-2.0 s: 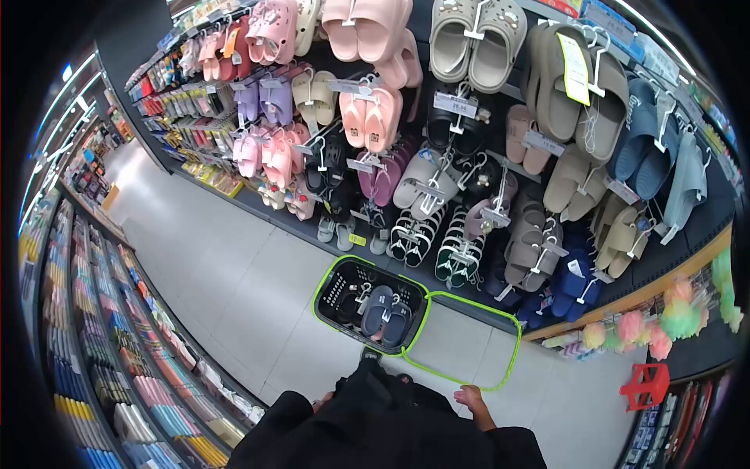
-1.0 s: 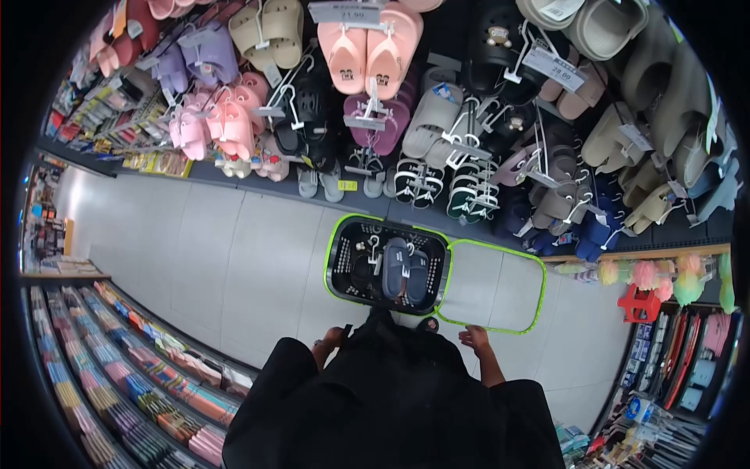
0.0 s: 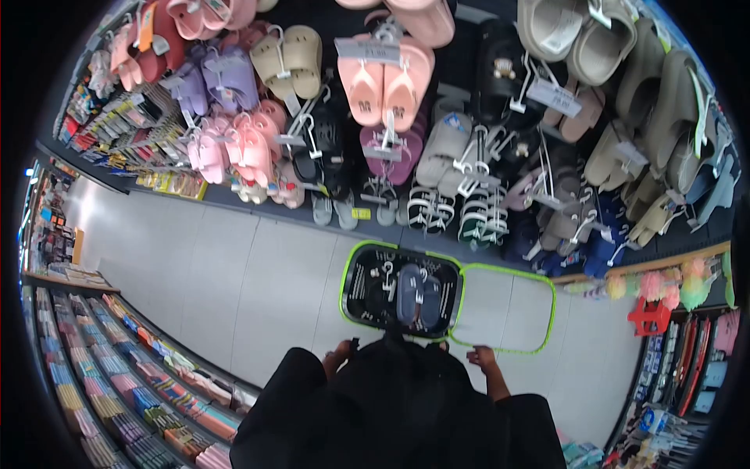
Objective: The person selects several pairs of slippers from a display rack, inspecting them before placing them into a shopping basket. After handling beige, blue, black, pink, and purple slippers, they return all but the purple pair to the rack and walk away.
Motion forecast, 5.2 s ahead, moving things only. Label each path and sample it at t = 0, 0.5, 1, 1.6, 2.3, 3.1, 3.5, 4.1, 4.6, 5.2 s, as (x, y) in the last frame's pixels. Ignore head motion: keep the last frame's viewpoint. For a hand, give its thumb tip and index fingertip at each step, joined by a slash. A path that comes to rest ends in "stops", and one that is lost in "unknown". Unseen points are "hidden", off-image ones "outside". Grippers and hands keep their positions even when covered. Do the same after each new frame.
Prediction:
black shopping basket with green handle: (402, 291) (402, 291) (402, 291) (402, 293) (401, 291) (426, 294) (436, 297) (432, 298) (448, 297) (448, 297)
pair of cream ribbed slippers: (614, 157) (614, 157) (614, 157) (614, 157) (614, 157) (614, 157) (614, 157) (614, 157) (614, 157) (611, 174)
left hand: (359, 344)/(358, 346) (360, 351)/(356, 352) (363, 344)/(357, 346) (387, 408)/(383, 410) (410, 399)/(405, 397) (462, 369)/(459, 366) (481, 386)/(480, 381) (484, 390)/(478, 390) (609, 207)/(605, 199) (611, 168)/(606, 154)
right hand: (474, 345)/(471, 347) (473, 359)/(470, 360) (512, 357)/(510, 356) (542, 339)/(549, 339) (542, 335)/(544, 334) (564, 333)/(563, 336) (569, 333)/(570, 332) (567, 339)/(568, 339) (599, 283)/(595, 280) (626, 189)/(629, 185)

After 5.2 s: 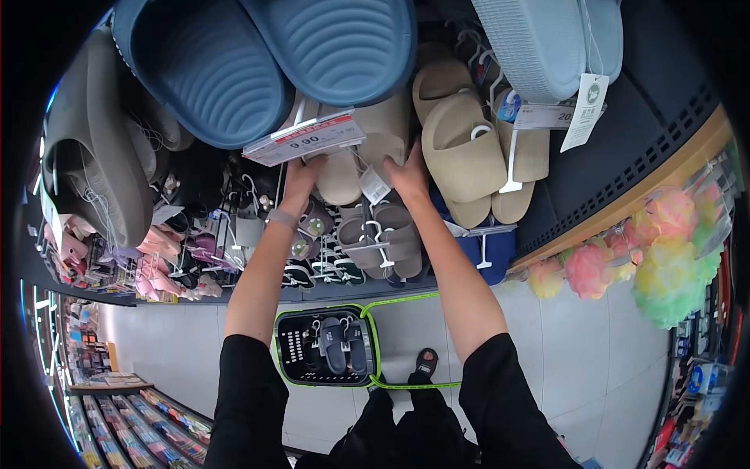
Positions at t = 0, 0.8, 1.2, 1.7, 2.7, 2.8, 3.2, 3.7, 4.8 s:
pair of cream ribbed slippers: (361, 152) (332, 230) (347, 232) (354, 221) (324, 212) (325, 208) (346, 259) (243, 365) (184, 447)
left hand: (323, 158)/(314, 141) (291, 271)/(288, 249) (298, 268)/(297, 245) (272, 243)/(294, 228) (282, 229)/(286, 203) (283, 227)/(286, 199) (305, 286)/(305, 249) (230, 382)/(234, 336) outside/(201, 442)
right hand: (382, 160)/(412, 139) (385, 265)/(399, 246) (396, 274)/(412, 253) (403, 260)/(414, 241) (348, 140)/(333, 131) (361, 135)/(348, 122) (389, 214)/(374, 216) (240, 318)/(239, 320) (139, 394)/(147, 399)

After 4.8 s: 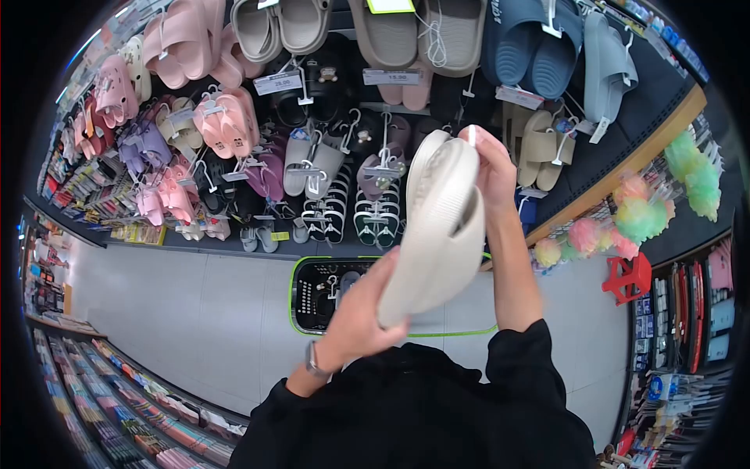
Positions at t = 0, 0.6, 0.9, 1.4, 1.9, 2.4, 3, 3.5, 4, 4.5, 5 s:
pair of cream ribbed slippers: (436, 226) (402, 220) (392, 229) (402, 285) (342, 288) (333, 299) (326, 296) stops
left hand: (403, 318)/(396, 260) (354, 305)/(380, 262) (339, 310)/(368, 264) (354, 325)/(381, 304) (317, 308)/(322, 305) (311, 308)/(313, 311) (312, 311)/(312, 314) (307, 315)/(307, 319) (350, 306)/(351, 309) (516, 181)/(508, 170) (536, 165)/(529, 148)
right hand: (477, 134)/(466, 146) (452, 108)/(436, 120) (426, 119)/(411, 131) (413, 209)/(413, 218) (347, 250)/(348, 253) (334, 267)/(337, 270) (334, 275)/(336, 271) (388, 289)/(390, 288) (470, 316)/(466, 316) (561, 190)/(568, 183) (560, 166)/(565, 163)

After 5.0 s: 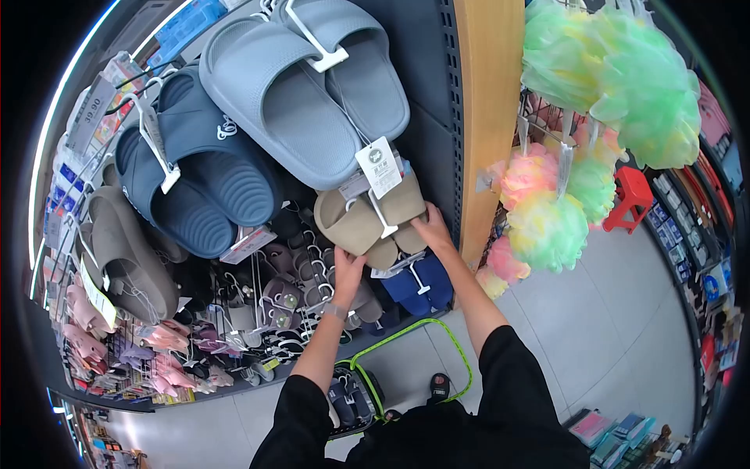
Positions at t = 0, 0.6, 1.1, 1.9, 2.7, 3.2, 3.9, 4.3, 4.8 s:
pair of tan slippers with blue label: (370, 211) (381, 247) (397, 320) (337, 417) (273, 452) (273, 455) (273, 459) (263, 455) (264, 440)
left hand: (365, 252)/(350, 235) (353, 275)/(344, 255) (367, 339)/(365, 325) (316, 436)/(311, 421) outside/(234, 449) outside/(247, 459) (240, 455)/(235, 455) (210, 449)/(207, 449) (206, 417)/(210, 414)
right hand: (410, 217)/(424, 199) (426, 245)/(429, 241) (437, 323)/(439, 322) (385, 405)/(371, 399) (319, 430)/(309, 428) (310, 434)/(294, 433) (306, 429)/(290, 431) (298, 418)/(283, 420) (291, 399)/(277, 406)

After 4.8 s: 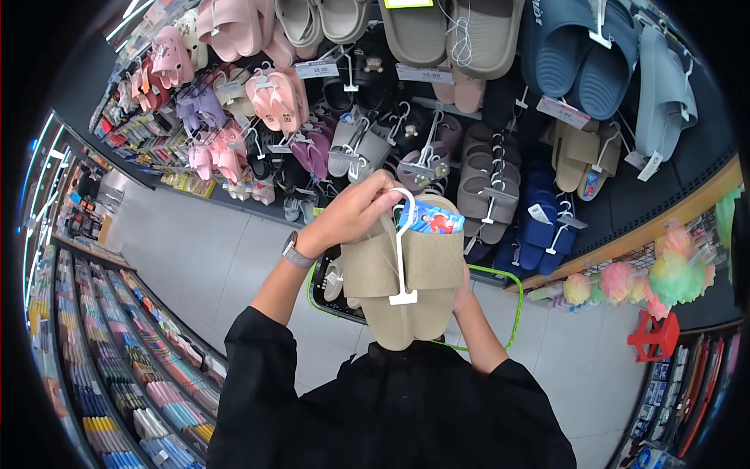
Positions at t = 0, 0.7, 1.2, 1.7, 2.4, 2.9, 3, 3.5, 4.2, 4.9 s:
pair of tan slippers with blue label: (403, 270) (411, 267) (403, 261) (367, 275) (377, 282) (381, 291) stops
left hand: (395, 193)/(391, 195) (408, 220)/(399, 219) (403, 236)/(395, 230) (352, 231)/(346, 230) (375, 244)/(373, 243) (388, 260)/(385, 259) (391, 261)/(388, 260) (395, 263)/(393, 261) (324, 280)/(322, 283) (343, 327)/(342, 329)
right hand: (455, 248)/(427, 244) (451, 252)/(425, 258) (451, 239)/(439, 210) (408, 290)/(402, 277) (391, 302)/(397, 296) (394, 305)/(400, 303) (394, 306)/(401, 304) (389, 307)/(401, 300) (404, 353)/(405, 354) (449, 359)/(449, 361)

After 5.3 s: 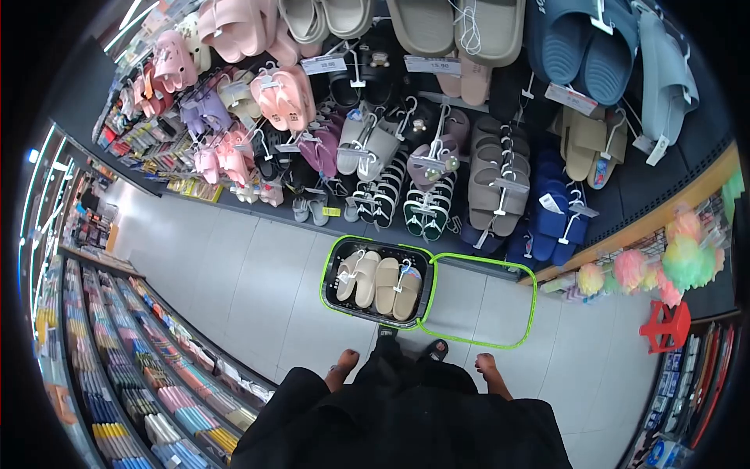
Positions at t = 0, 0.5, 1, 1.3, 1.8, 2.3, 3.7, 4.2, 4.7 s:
pair of tan slippers with blue label: (397, 288) (397, 288) (397, 288) (397, 288) (397, 288) (398, 285) (418, 229) (549, 240) (602, 208)
left hand: (358, 353)/(358, 355) (344, 339)/(344, 341) (311, 310)/(313, 313) (321, 309)/(321, 311) (374, 270)/(372, 270) (408, 261)/(409, 257) (418, 216)/(421, 208) (568, 212)/(574, 199) (583, 201)/(575, 179)
right hand: (476, 355)/(475, 356) (455, 339)/(454, 341) (411, 323)/(412, 325) (416, 331)/(415, 334) (415, 317)/(414, 318) (403, 303)/(416, 302) (437, 230)/(464, 201) (572, 225)/(560, 225) (639, 194)/(629, 193)

